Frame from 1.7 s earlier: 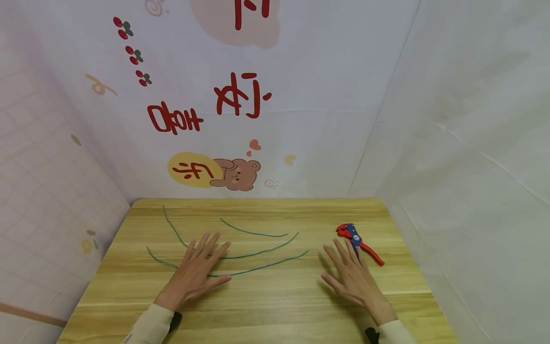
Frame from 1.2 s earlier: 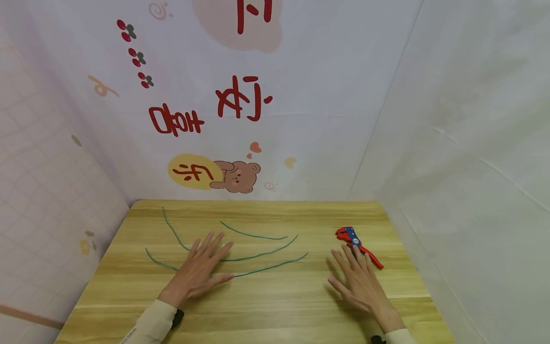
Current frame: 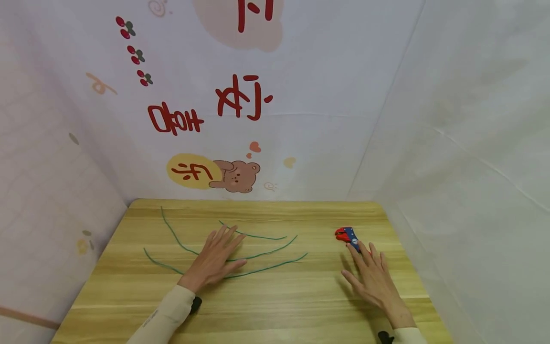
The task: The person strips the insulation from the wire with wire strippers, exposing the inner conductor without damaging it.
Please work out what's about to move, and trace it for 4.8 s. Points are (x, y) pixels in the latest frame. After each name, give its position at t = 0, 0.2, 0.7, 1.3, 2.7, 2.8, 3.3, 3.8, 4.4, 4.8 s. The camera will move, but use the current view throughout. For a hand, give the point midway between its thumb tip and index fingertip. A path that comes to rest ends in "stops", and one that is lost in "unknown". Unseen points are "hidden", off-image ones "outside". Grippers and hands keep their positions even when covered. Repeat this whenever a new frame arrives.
left hand: (243, 250) (248, 249) (254, 244) (254, 241) (261, 241) (261, 242) (262, 247) (260, 247) (259, 239) (256, 235)
right hand: (347, 260) (348, 258) (350, 255) (352, 251) (357, 255) (357, 255) (357, 255) (357, 258) stops

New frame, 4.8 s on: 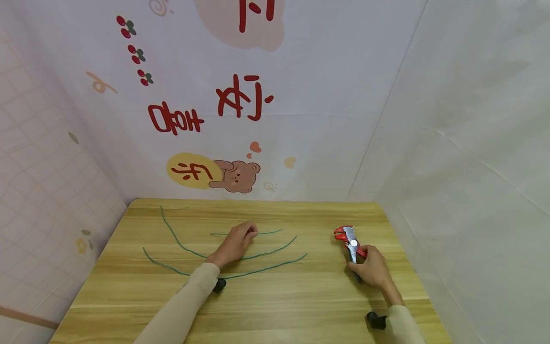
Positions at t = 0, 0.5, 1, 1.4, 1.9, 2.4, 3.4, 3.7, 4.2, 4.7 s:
red and blue wire stripper: (353, 245) (350, 240) (346, 237) (341, 237) (334, 239) (327, 241) (305, 246) (304, 247) (303, 249) (300, 251)
left hand: (256, 236) (254, 233) (253, 232) (251, 231) (250, 236) stops
right hand: (355, 260) (348, 255) (340, 254) (332, 253) (322, 257) (313, 260) (294, 261) (293, 259) (292, 263) (290, 266)

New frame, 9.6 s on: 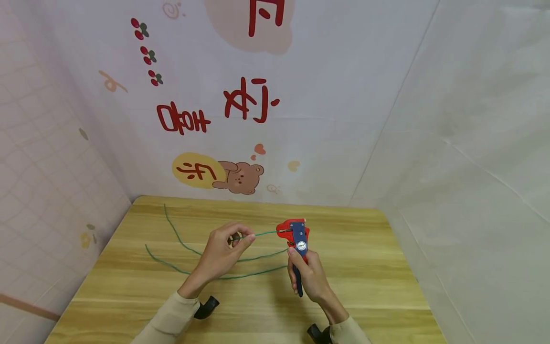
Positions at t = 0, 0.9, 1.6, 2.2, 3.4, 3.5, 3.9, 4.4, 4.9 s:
red and blue wire stripper: (301, 247) (303, 247) (304, 247) (309, 244) (332, 246) (332, 247) (332, 250) (335, 253) (336, 258)
short green wire: (247, 236) (247, 236) (249, 235) (243, 232) (222, 235) (223, 235) (223, 235) (226, 234) (228, 236)
left hand: (253, 239) (254, 239) (254, 238) (246, 236) (226, 238) (227, 238) (230, 237) (236, 237) (239, 239)
right hand: (289, 264) (290, 264) (291, 263) (298, 258) (319, 258) (319, 259) (319, 263) (323, 265) (324, 269)

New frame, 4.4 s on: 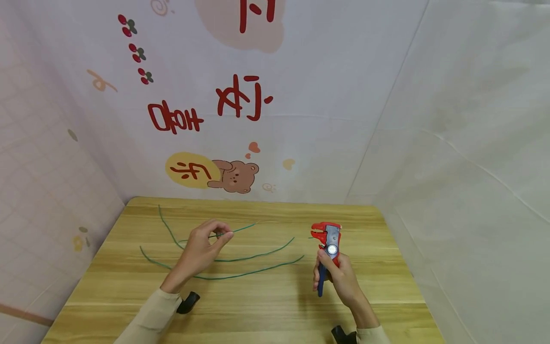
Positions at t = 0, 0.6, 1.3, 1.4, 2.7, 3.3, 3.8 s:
red and blue wire stripper: (331, 250) (332, 255) (334, 260) stops

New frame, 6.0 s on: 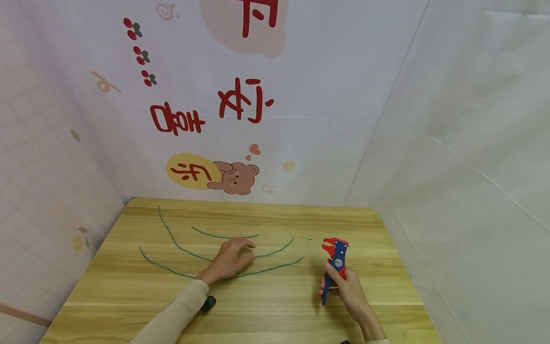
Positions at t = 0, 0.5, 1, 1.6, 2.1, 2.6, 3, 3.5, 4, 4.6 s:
red and blue wire stripper: (338, 264) (338, 264) (339, 265) (338, 266) (336, 266) (336, 265) (334, 263) (331, 262) (327, 260) (321, 256)
long green wire: (212, 261) (212, 261) (212, 261) (216, 260) (216, 261) (214, 260) (212, 258) (212, 255) (214, 251) (219, 249)
left hand: (254, 255) (258, 257) (260, 260) (259, 261) (256, 261) (253, 259) (251, 256) (248, 254) (246, 254) (241, 256)
right hand: (326, 272) (327, 271) (327, 272) (327, 273) (325, 273) (324, 272) (323, 271) (320, 271) (315, 269) (309, 269)

